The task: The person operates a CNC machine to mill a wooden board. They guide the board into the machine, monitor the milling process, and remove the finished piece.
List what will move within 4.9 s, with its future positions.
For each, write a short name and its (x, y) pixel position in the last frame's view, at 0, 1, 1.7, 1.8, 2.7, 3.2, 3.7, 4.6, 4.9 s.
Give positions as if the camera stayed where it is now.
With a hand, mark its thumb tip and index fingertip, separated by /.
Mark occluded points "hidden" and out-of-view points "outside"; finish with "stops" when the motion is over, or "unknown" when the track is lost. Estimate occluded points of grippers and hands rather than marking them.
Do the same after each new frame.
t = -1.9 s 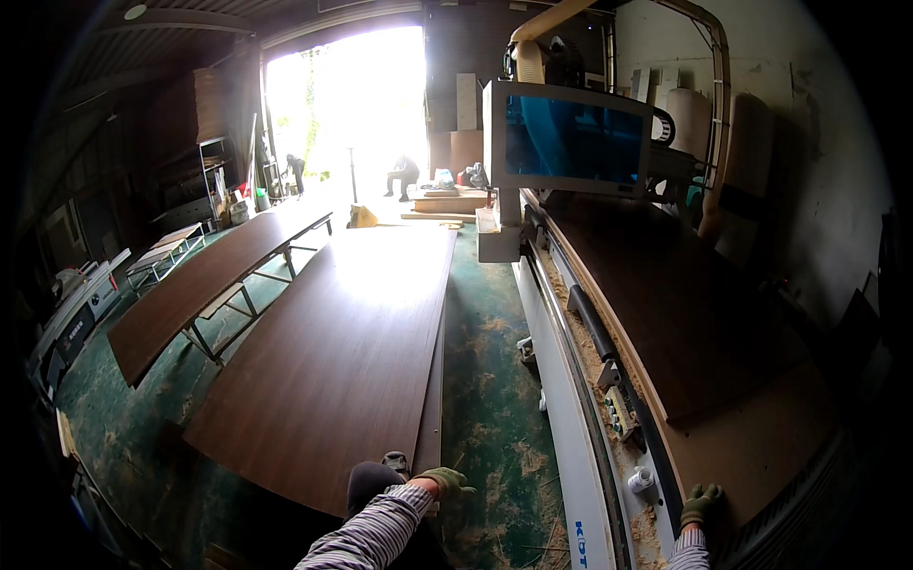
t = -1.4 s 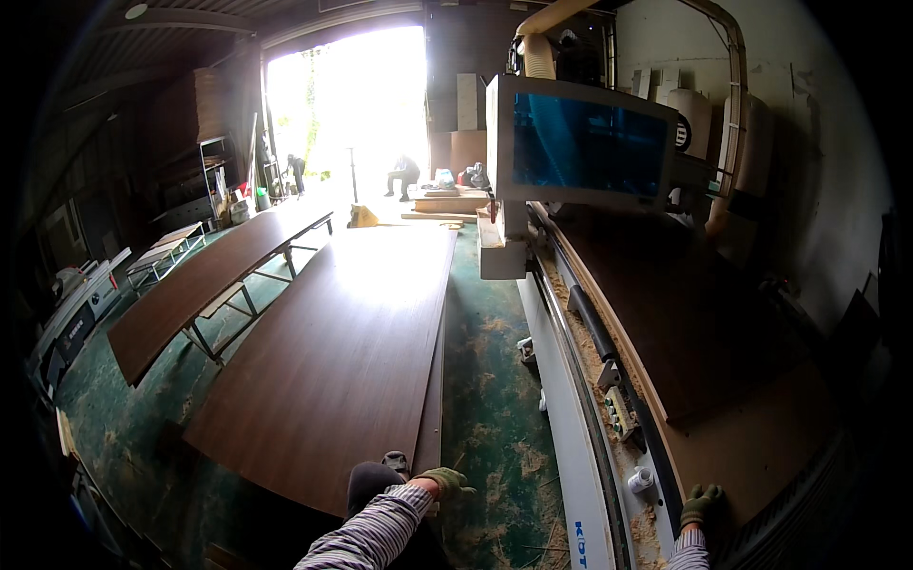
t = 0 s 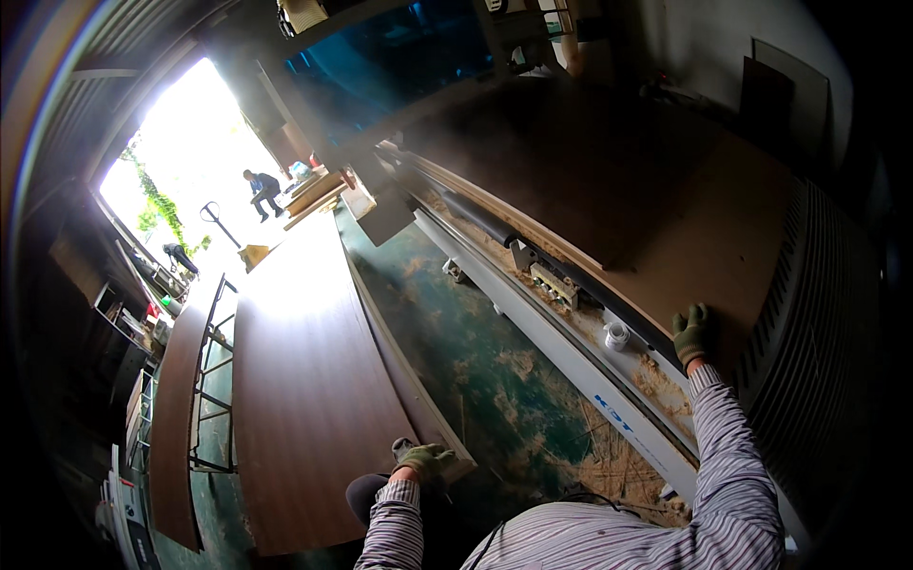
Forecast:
left hand: (444, 466)/(449, 455) (484, 455)/(486, 446) (503, 443)/(501, 431) (497, 442)/(499, 438) (500, 448)/(496, 439) stops
right hand: (680, 317)/(693, 306) (681, 316)/(693, 308) (686, 307)/(701, 306) (686, 309)/(701, 307) (694, 308)/(708, 305) (695, 302)/(707, 302) (699, 303)/(713, 300) (695, 310)/(704, 311) (689, 315)/(699, 314)

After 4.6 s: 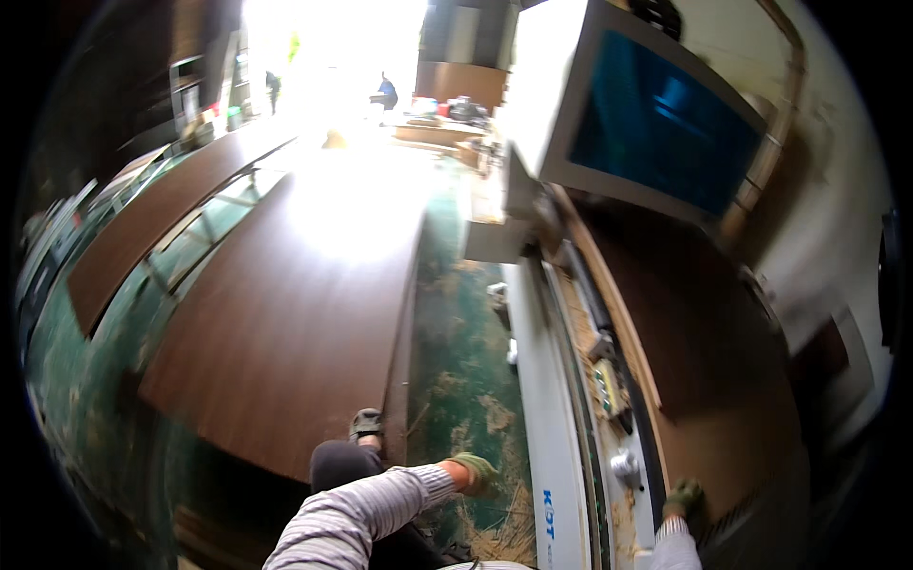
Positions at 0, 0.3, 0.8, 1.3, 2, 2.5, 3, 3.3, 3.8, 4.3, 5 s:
left hand: (494, 495)/(492, 477) (493, 494)/(490, 476) (487, 497)/(487, 480) (493, 500)/(490, 482) (504, 493)/(510, 472) (497, 483)/(504, 461) (498, 484)/(510, 461) (496, 483)/(508, 463) (497, 484)/(508, 463) (497, 485)/(502, 462) (499, 471)/(499, 452)

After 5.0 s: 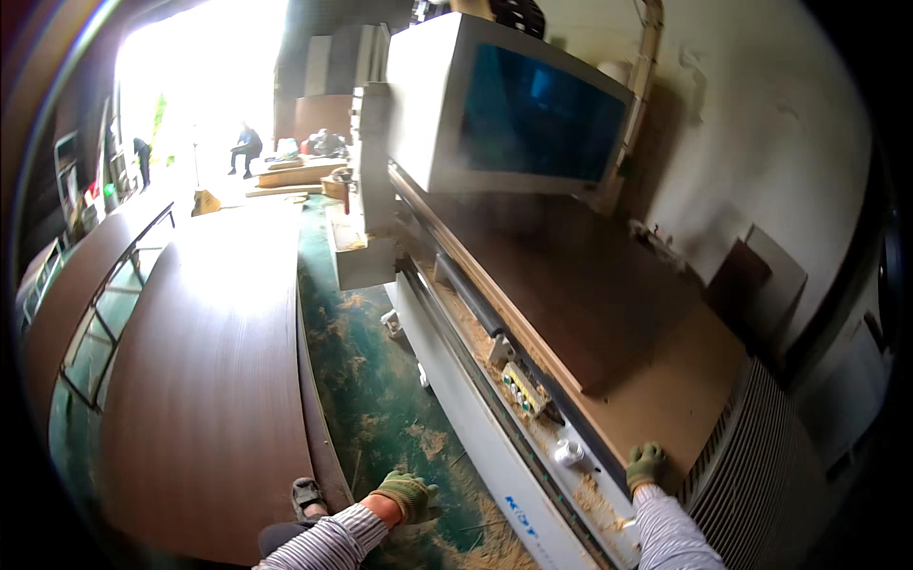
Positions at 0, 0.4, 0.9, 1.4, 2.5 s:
left hand: (437, 509)/(431, 490) (438, 500)/(429, 483) (439, 506)/(434, 487) (436, 475)/(428, 453) (360, 554)/(343, 539)
right hand: (637, 451)/(645, 450) (638, 449)/(648, 445) (640, 449)/(650, 445) (634, 470)/(637, 457) (633, 474)/(641, 460)

